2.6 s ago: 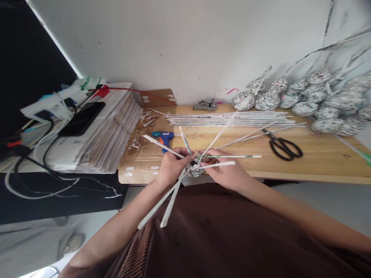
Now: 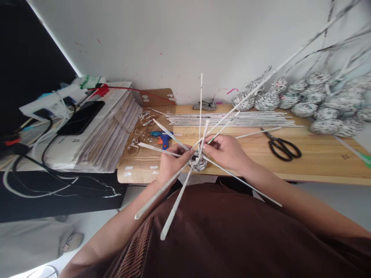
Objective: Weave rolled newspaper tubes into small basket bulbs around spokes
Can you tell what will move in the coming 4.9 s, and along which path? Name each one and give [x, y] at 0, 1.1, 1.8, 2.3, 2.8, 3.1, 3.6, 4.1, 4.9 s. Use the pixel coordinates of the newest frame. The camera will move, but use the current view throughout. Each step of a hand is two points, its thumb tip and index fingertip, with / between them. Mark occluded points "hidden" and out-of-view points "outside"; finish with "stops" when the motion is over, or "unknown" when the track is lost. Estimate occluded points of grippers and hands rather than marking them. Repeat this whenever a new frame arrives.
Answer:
left hand: [194, 151]/[192, 150] [196, 154]/[194, 154] [199, 157]/[193, 158] [196, 155]/[193, 156] [196, 155]/[193, 154] [196, 156]/[193, 154] [196, 152]/[195, 154] [198, 154]/[195, 153] [194, 151]/[190, 152]
right hand: [203, 147]/[200, 147] [201, 149]/[202, 149] [199, 151]/[197, 147] [203, 153]/[207, 151] [204, 161]/[198, 163] [206, 161]/[199, 158] [204, 156]/[203, 160] [197, 152]/[199, 154] [197, 151]/[199, 146]

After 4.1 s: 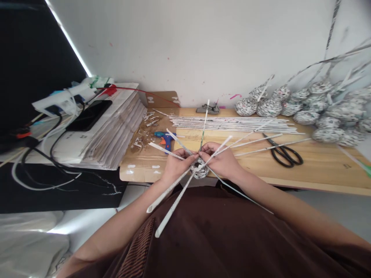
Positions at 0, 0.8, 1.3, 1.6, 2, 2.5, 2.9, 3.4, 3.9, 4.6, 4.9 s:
partly woven newspaper basket bulb with long spokes: [199, 168] [199, 164] [197, 167] [197, 168] [197, 169] [200, 169] [201, 170] [202, 170] [205, 175] [199, 174] [199, 177]
left hand: [200, 156]/[197, 155] [197, 152]/[192, 153] [195, 157]/[191, 151] [191, 163]/[191, 153] [200, 155]/[191, 157] [200, 158]/[193, 158] [200, 160]/[198, 157] [201, 160]/[200, 159] [206, 162]/[201, 163] [201, 165]/[197, 163] [201, 167]/[198, 166]
right hand: [200, 153]/[201, 156] [199, 153]/[201, 148] [199, 157]/[197, 157] [198, 158]/[196, 158] [200, 157]/[199, 156] [203, 159]/[204, 158] [200, 155]/[200, 158] [202, 147]/[202, 150] [198, 151]/[198, 152] [207, 159]/[210, 163] [203, 156]/[205, 158]

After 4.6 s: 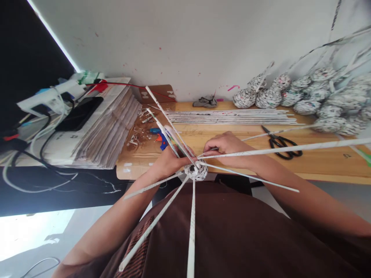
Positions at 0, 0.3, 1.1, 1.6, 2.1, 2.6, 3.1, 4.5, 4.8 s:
partly woven newspaper basket bulb with long spokes: [197, 171] [196, 173] [191, 159] [191, 159] [191, 159] [195, 158] [192, 159] [200, 161] [200, 163]
left hand: [198, 161]/[194, 159] [198, 163]/[195, 162] [190, 150]/[186, 147] [189, 146]/[187, 148] [190, 147]/[185, 149] [186, 160]/[188, 144] [194, 154]/[188, 145] [201, 152]/[193, 150] [203, 153]/[195, 151]
right hand: [204, 154]/[207, 159] [200, 151]/[202, 154] [194, 156]/[192, 151] [191, 151]/[192, 152] [190, 152]/[192, 151] [193, 148]/[195, 150] [187, 147]/[191, 150] [194, 146]/[193, 132] [200, 145]/[195, 131]

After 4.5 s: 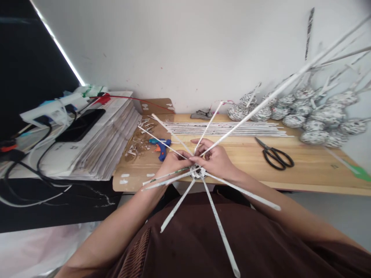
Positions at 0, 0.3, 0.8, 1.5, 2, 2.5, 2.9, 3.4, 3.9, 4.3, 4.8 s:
left hand: [198, 162]/[191, 161] [200, 163]/[193, 162] [198, 163]/[195, 163] [199, 161]/[199, 163] [196, 157]/[191, 158] [198, 157]/[191, 157] [201, 160]/[193, 161] [198, 162]/[194, 155] [197, 164]/[193, 160] stops
right hand: [192, 157]/[191, 143] [198, 155]/[193, 142] [197, 154]/[201, 157] [198, 160]/[198, 154] [199, 161]/[200, 155] [200, 162]/[200, 157] [199, 161]/[201, 157] [204, 162]/[204, 161] [198, 162]/[199, 165] [198, 158]/[201, 160] [197, 164]/[200, 161]

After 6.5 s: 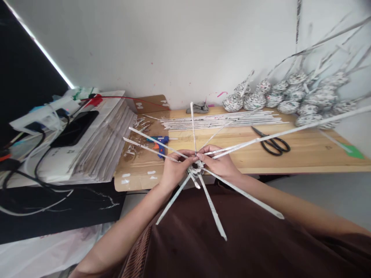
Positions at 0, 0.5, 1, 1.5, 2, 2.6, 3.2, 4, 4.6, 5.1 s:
left hand: [200, 157]/[195, 154] [196, 154]/[193, 154] [198, 156]/[194, 155] [194, 152]/[191, 153] [197, 168]/[195, 154] [198, 156]/[195, 152] [200, 154]/[194, 151] [200, 156]/[193, 156] [200, 156]/[196, 157] [196, 157]/[197, 158]

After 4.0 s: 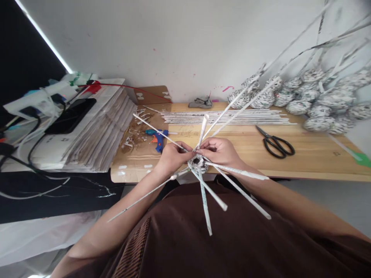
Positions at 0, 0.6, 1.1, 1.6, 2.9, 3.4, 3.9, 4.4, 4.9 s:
partly woven newspaper basket bulb with long spokes: [198, 164] [199, 163] [199, 166] [199, 166] [197, 166] [197, 162] [199, 155] [203, 156] [202, 158]
left hand: [198, 154]/[191, 153] [199, 154]/[194, 154] [194, 154]/[195, 155] [201, 154]/[198, 153] [201, 153]/[197, 146] [196, 149]/[194, 144] [200, 144]/[195, 142] [202, 145]/[195, 145] [199, 146]/[199, 147]
right hand: [196, 152]/[199, 151] [197, 149]/[200, 148] [198, 154]/[197, 151] [199, 154]/[198, 146] [201, 150]/[205, 146] [201, 153]/[199, 158] [199, 144]/[200, 149] [199, 144]/[202, 146] [201, 144]/[203, 148]

